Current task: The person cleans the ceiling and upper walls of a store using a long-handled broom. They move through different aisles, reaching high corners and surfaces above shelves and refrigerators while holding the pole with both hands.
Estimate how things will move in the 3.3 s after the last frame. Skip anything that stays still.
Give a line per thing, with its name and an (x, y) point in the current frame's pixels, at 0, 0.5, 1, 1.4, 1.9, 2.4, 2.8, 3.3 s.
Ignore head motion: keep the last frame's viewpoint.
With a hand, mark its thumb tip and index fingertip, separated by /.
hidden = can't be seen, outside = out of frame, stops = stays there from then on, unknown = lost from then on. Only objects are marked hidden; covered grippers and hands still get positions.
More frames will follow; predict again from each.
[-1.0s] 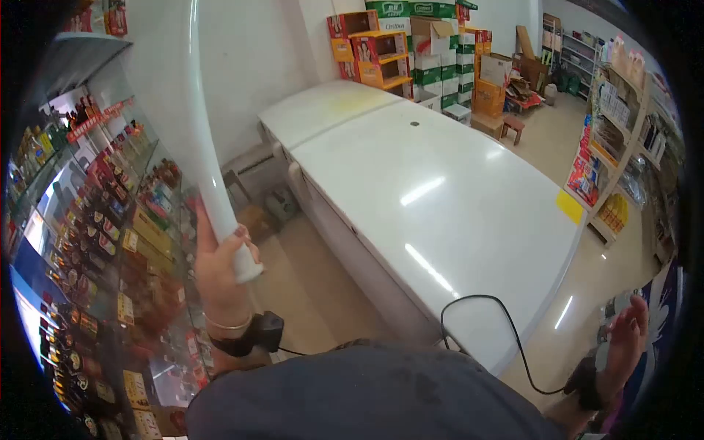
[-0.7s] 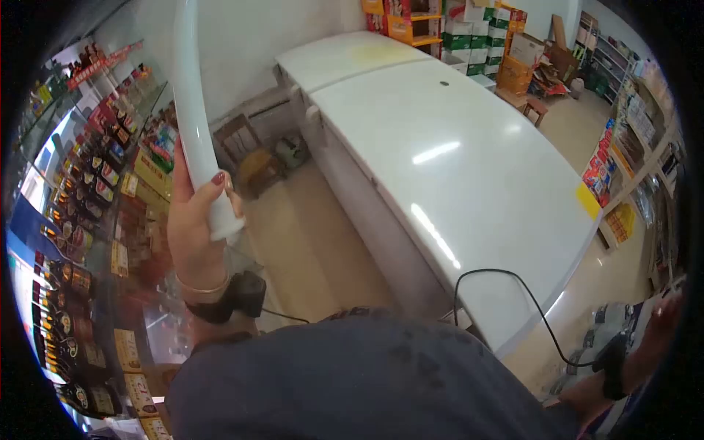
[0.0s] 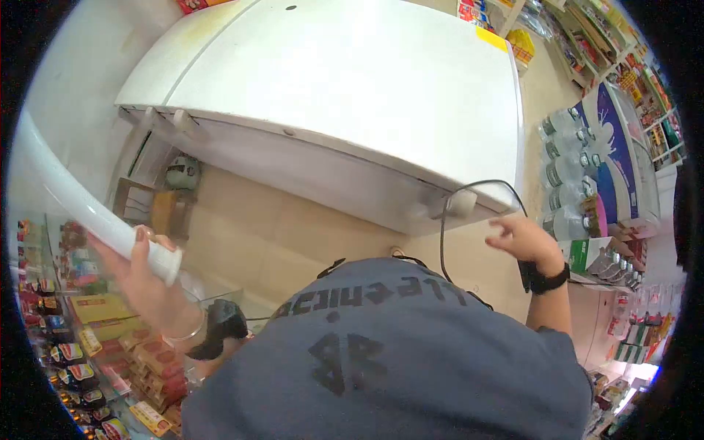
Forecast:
long-handled broom with white pole: (39, 159) (29, 174) hidden hidden hidden hidden hidden hidden
left hand: (139, 236)/(96, 224) (130, 255)/(93, 243) (135, 263)/(93, 251) (111, 281)/(82, 271) (99, 303)/(73, 298) unknown
right hand: (491, 241)/(494, 221) (433, 276)/(432, 260) (107, 247)/(92, 209) unknown

